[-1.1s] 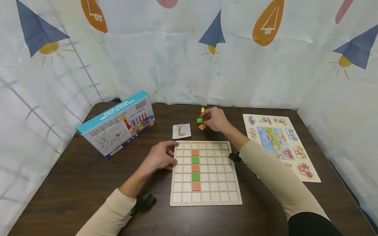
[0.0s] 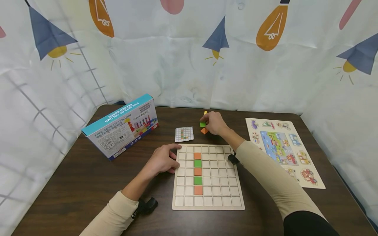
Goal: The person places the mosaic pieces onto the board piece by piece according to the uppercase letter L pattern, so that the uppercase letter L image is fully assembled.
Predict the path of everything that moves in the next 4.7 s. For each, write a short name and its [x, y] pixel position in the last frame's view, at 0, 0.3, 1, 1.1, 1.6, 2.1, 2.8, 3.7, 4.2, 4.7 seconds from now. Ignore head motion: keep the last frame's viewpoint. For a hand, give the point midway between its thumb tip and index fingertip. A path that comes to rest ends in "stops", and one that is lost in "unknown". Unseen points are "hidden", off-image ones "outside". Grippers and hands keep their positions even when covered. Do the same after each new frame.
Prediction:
green square mosaic tile: [203, 125] [203, 124] [207, 129] [207, 130] [207, 139] [209, 146] [210, 162] [210, 176] [209, 184] [208, 189]
right hand: [198, 124] [199, 123] [202, 129] [202, 131] [202, 140] [204, 148] [207, 164] [208, 179] [206, 187] [204, 192]

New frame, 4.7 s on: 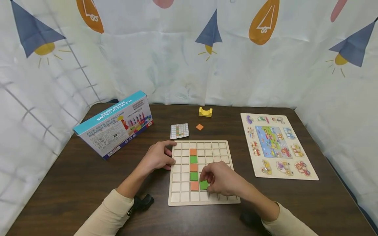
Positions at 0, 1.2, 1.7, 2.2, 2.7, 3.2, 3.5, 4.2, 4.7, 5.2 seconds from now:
orange square mosaic tile: [200, 127] [200, 127] [200, 127] [200, 127] [200, 127] [199, 127] [199, 127] [200, 129] [202, 130] [205, 135]
right hand: [200, 188] [199, 183] [199, 165] [197, 140] [196, 128] [194, 128] [194, 129] [195, 129] [197, 132] [200, 136]

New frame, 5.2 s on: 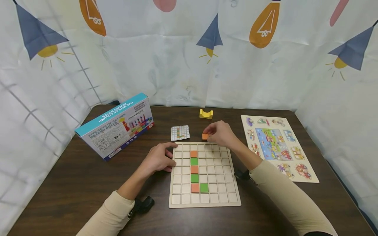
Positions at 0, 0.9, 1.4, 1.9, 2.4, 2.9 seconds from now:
orange square mosaic tile: [206, 136] [210, 151] [214, 162] [214, 172] [213, 181] hidden
right hand: [200, 138] [206, 154] [210, 165] [211, 174] [211, 184] unknown

